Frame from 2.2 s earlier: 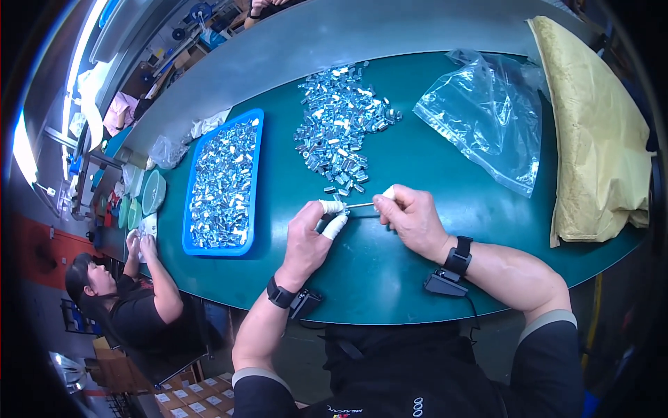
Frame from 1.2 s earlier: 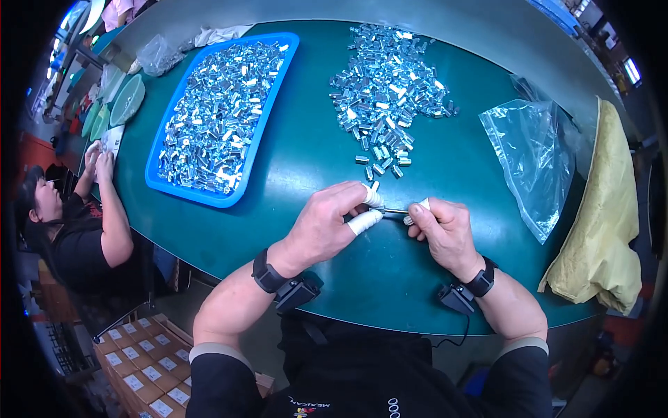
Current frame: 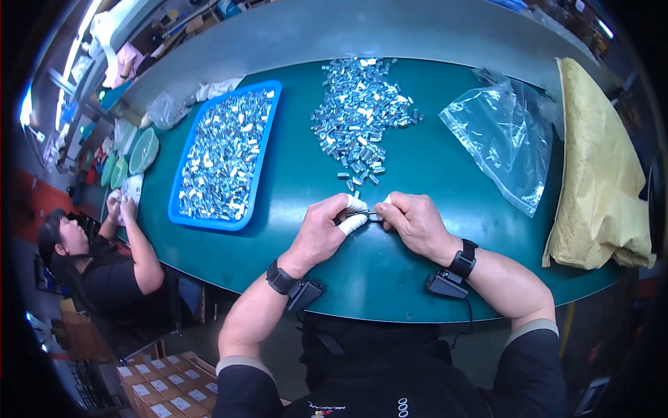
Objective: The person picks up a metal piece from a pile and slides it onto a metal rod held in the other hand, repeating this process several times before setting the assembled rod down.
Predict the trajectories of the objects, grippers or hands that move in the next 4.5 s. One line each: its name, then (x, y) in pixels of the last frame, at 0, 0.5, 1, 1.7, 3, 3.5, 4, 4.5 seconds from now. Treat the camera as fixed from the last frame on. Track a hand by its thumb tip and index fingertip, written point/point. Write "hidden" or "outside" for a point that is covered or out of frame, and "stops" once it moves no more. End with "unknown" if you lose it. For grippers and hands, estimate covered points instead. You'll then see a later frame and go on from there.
thin metal rod: (368, 212) (368, 212) (362, 198) (364, 198) (374, 207) (386, 183) (378, 183) (366, 199)
small silver metal piece: hidden hidden hidden (331, 176) (357, 205) hidden hidden hidden
left hand: (363, 220)/(359, 210) (358, 220)/(355, 209) (286, 187)/(282, 178) (339, 181)/(339, 170) (366, 210)/(363, 200) (317, 185)/(315, 178) (349, 203)/(346, 194) (347, 203)/(343, 193)
right hand: (379, 208)/(384, 218) (377, 206)/(381, 223) (381, 194)/(382, 205) (382, 194)/(384, 204) (382, 205)/(386, 220) (404, 181)/(397, 204) (398, 182)/(392, 202) (384, 203)/(387, 212)

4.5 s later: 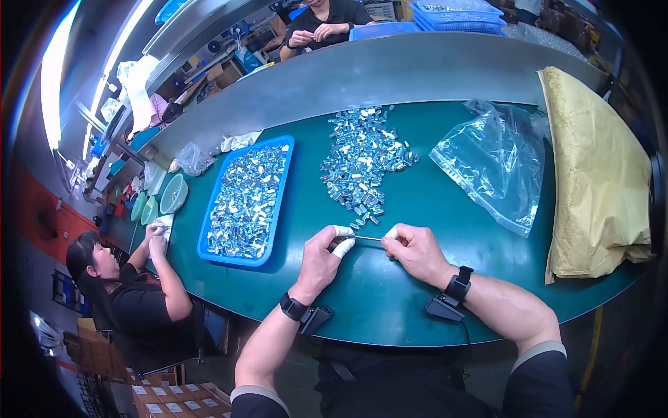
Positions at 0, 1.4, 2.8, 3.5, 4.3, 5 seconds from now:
thin metal rod: (368, 238) (381, 224) (374, 247) (368, 247) (368, 225) (370, 235)
small silver metal piece: hidden (354, 225) (360, 247) (359, 245) hidden hidden
left hand: (352, 242)/(348, 234) (277, 216)/(272, 209) (359, 253)/(364, 239) (363, 252)/(364, 242) (308, 218)/(307, 203) (356, 241)/(353, 232)
right hand: (384, 241)/(388, 248) (396, 220)/(395, 241) (385, 247)/(385, 249) (374, 248)/(386, 263) (383, 228)/(383, 243) (387, 239)/(389, 244)

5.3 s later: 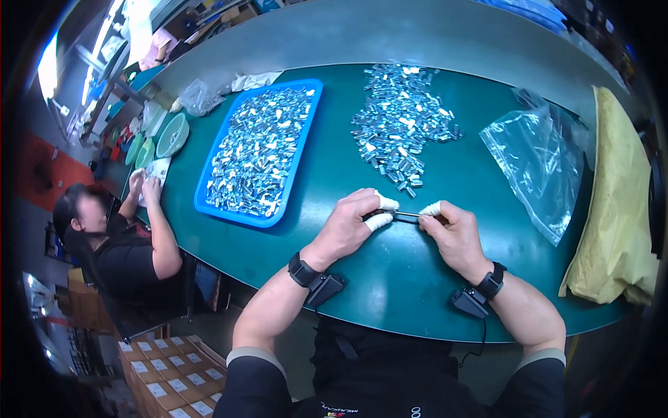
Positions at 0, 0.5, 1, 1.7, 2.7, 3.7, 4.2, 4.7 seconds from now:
thin metal rod: (407, 214) (414, 226) (394, 221) (393, 244) (382, 253) (390, 226) (393, 230) (394, 237)
small silver metal piece: (388, 211) (405, 226) hidden hidden hidden hidden hidden hidden
small silver metal piece: hidden hidden hidden hidden hidden (371, 224) (379, 232) (382, 238)
left hand: (390, 218)/(393, 205) (406, 235)/(408, 223) (392, 229)/(394, 221) (339, 150)/(342, 130) (429, 165)/(432, 159) (371, 229)/(372, 217) (379, 241)/(380, 227) (384, 246)/(386, 233)
right hand: (422, 218)/(422, 221) (419, 223)/(426, 236) (406, 212)/(409, 232) (405, 226)/(421, 239) (390, 241)/(408, 249) (406, 220)/(408, 234) (406, 228)/(409, 235) (404, 237)/(413, 245)

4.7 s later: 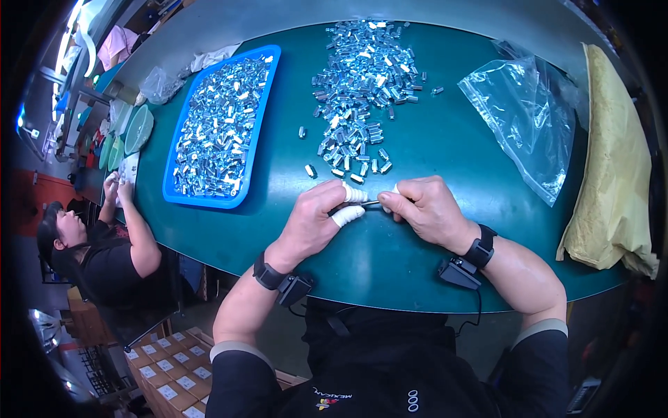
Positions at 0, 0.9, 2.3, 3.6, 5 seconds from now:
thin metal rod: (371, 203) (375, 195) (368, 171) (369, 192) (368, 195)
left hand: (361, 213)/(361, 198) (361, 210)/(362, 194) (257, 153)/(253, 145) (349, 198)/(358, 181) (361, 201)/(362, 188)
right hand: (381, 202)/(393, 210) (387, 194)/(388, 195) (391, 173)/(392, 180) (386, 189)/(392, 199) (378, 191)/(388, 204)

